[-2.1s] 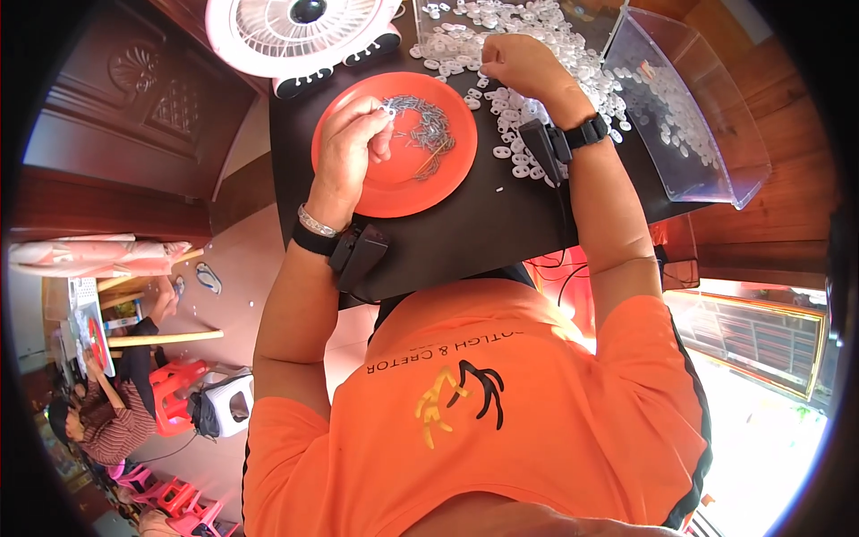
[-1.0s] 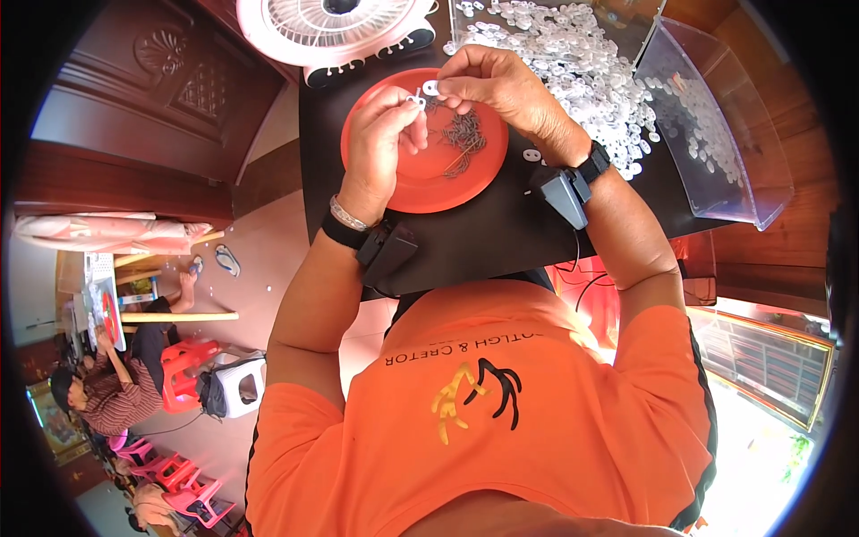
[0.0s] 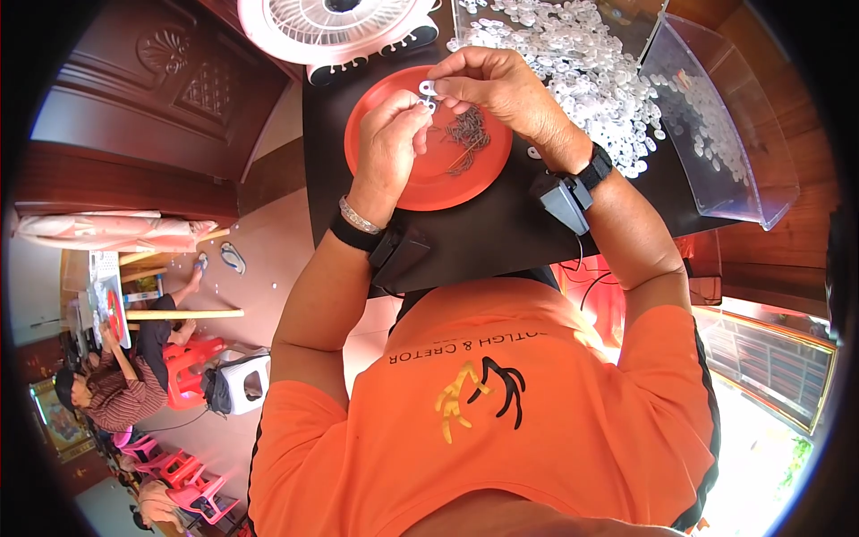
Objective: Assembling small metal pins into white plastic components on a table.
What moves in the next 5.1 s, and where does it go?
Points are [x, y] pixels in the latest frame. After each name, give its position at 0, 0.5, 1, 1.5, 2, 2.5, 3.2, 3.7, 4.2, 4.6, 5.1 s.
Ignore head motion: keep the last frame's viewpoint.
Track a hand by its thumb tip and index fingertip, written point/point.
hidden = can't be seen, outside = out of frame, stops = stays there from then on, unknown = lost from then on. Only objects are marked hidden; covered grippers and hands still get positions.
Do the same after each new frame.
white two-hole plastic piece: [428, 87] [431, 88] [424, 95] [425, 100] [429, 105] [431, 105] hidden hidden hidden hidden hidden
right hand: [441, 85]/[430, 79] [443, 86]/[435, 80] [436, 107]/[425, 94] [431, 122]/[425, 98] [424, 124]/[428, 105] [425, 120]/[420, 109] [691, 13]/outside [541, 69]/[537, 57] [523, 72]/[518, 69] [445, 92]/[449, 89] [441, 102]/[446, 98]

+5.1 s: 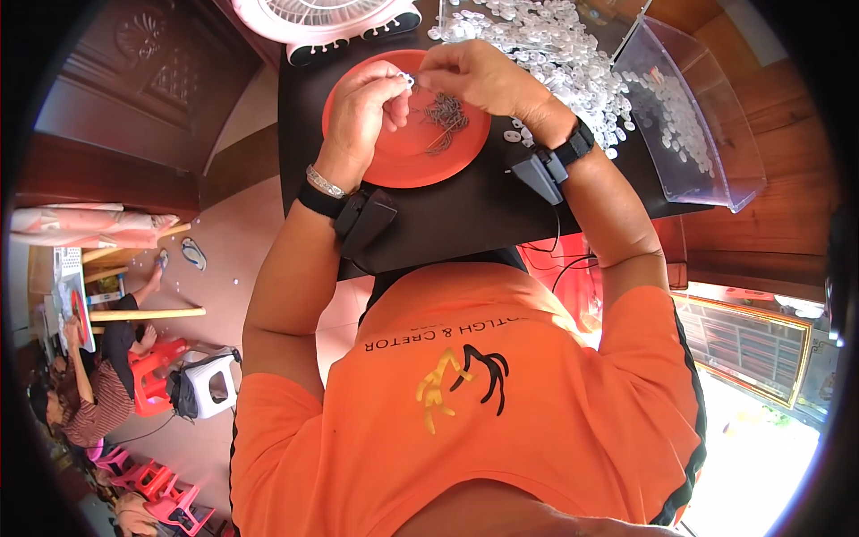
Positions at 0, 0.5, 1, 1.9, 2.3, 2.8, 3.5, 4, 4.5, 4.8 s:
white two-hole plastic piece: hidden hidden hidden hidden hidden hidden [461, 59] [422, 84] [423, 67] [421, 72]
left hand: [401, 79]/[409, 93] [390, 69]/[399, 83] [412, 82]/[419, 99] [418, 88]/[422, 105] [415, 87]/[419, 107] [404, 84]/[410, 102] [412, 85]/[418, 103] [406, 82]/[418, 94] [403, 85]/[411, 100] unknown
right hand: [420, 84]/[425, 82] [423, 115]/[415, 108] [432, 67]/[425, 66] [422, 74]/[423, 87] [418, 77]/[423, 90] [515, 59]/[520, 56] [466, 57]/[459, 48] [427, 79]/[416, 74] [437, 65]/[426, 61] [433, 71]/[423, 67]

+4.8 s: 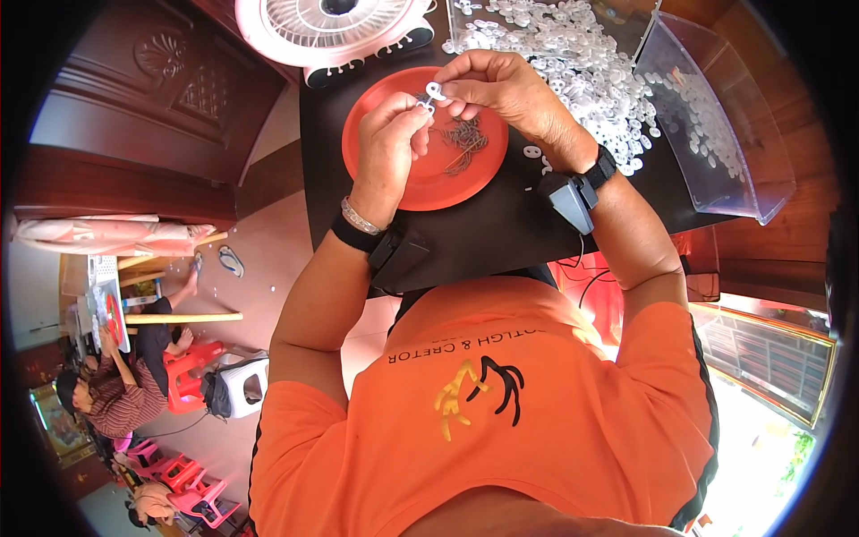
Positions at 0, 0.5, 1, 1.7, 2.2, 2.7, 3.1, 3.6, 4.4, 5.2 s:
white two-hole plastic piece: [435, 91] [437, 89] [439, 104] [437, 91] [430, 100] [423, 98] [426, 101] [433, 109] hidden hidden
right hand: [446, 90]/[438, 85] [449, 88]/[437, 82] [443, 95]/[431, 90] [448, 86]/[431, 80] [443, 96]/[430, 92] [428, 120]/[420, 97] [431, 127]/[421, 93] [426, 123]/[423, 101] [465, 63]/[470, 48] [496, 86]/[491, 83]

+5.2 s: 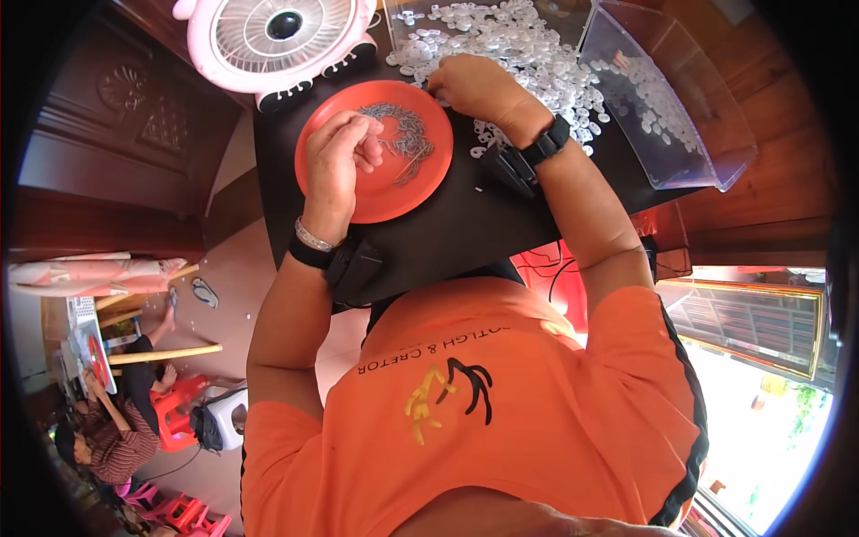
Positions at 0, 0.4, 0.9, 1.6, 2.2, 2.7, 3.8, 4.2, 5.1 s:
white two-hole plastic piece: hidden [445, 100] [387, 124] [360, 116] [356, 110] [358, 110] [378, 118] [382, 123] [374, 120]
left hand: [359, 118]/[379, 130] [357, 116]/[375, 129] [367, 121]/[383, 130] [352, 117]/[362, 133] [345, 111]/[356, 126] [348, 114]/[359, 128] [372, 121]/[377, 138] [377, 125]/[382, 141] [369, 122]/[377, 140]
right hand: [441, 93]/[436, 91] [454, 90]/[450, 86] [387, 115]/[377, 111] [388, 135]/[379, 128] [400, 141]/[400, 135] [392, 123]/[388, 118] [383, 103]/[382, 114] [381, 113]/[384, 123] [446, 96]/[445, 87]

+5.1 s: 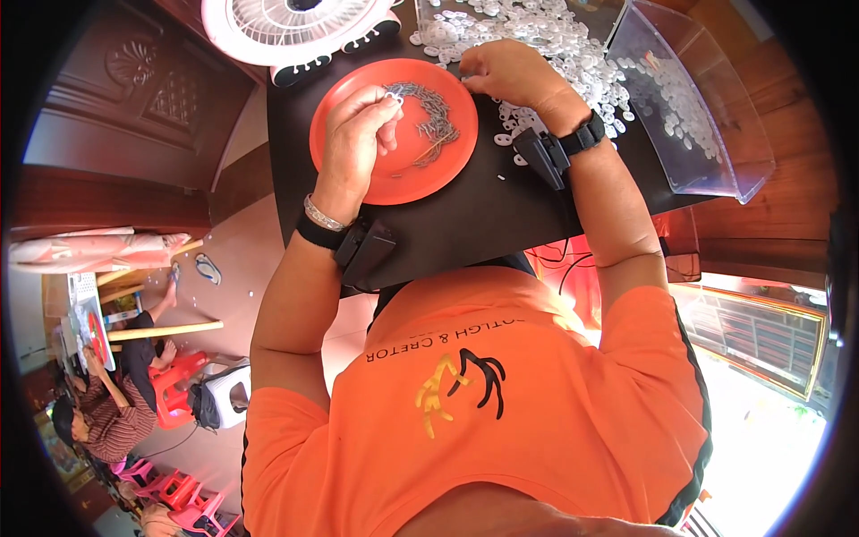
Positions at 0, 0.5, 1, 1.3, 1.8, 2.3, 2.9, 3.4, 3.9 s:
white two-hole plastic piece: [395, 98] [395, 99] [400, 100] [403, 101] [411, 107] [392, 99] [385, 92] stops
small metal pin: [398, 94] [399, 94] [405, 94] [408, 94] [416, 100] [397, 91] [392, 87] stops
white two-hole plastic piece: hidden [456, 64] [470, 59] [425, 92] [417, 121] [416, 111] [397, 90] [409, 91] [403, 88]
white two-hole plastic piece: hidden hidden hidden [429, 95] [416, 127] [421, 141] stops
right hand: [470, 79]/[470, 70] [460, 68]/[463, 63] [463, 51]/[458, 51] [435, 87]/[421, 82] [424, 113]/[410, 101] [421, 105]/[411, 97] [409, 88]/[396, 83] [414, 96]/[403, 90] [413, 89]/[406, 84]

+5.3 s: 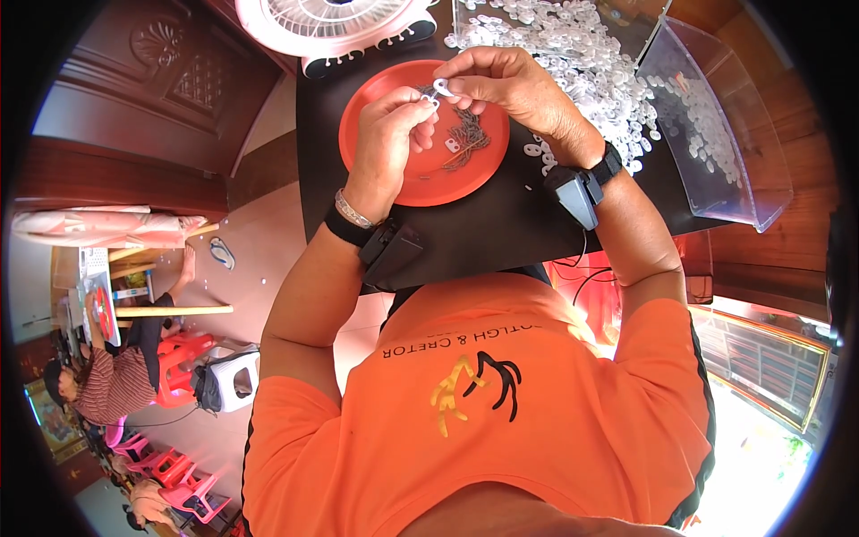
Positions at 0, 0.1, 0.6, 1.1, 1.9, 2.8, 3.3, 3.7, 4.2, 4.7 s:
white two-hole plastic piece: [442, 87] [442, 87] [441, 86] [434, 95] [432, 91] [431, 95] [435, 101] stops
right hand: [453, 87]/[440, 81] [452, 87]/[439, 81] [451, 89]/[438, 81] [447, 96]/[434, 88] [442, 108]/[426, 87] [433, 118]/[427, 91] [424, 121]/[423, 93] [426, 124]/[429, 108] [426, 122]/[428, 106] [426, 120]/[426, 97]

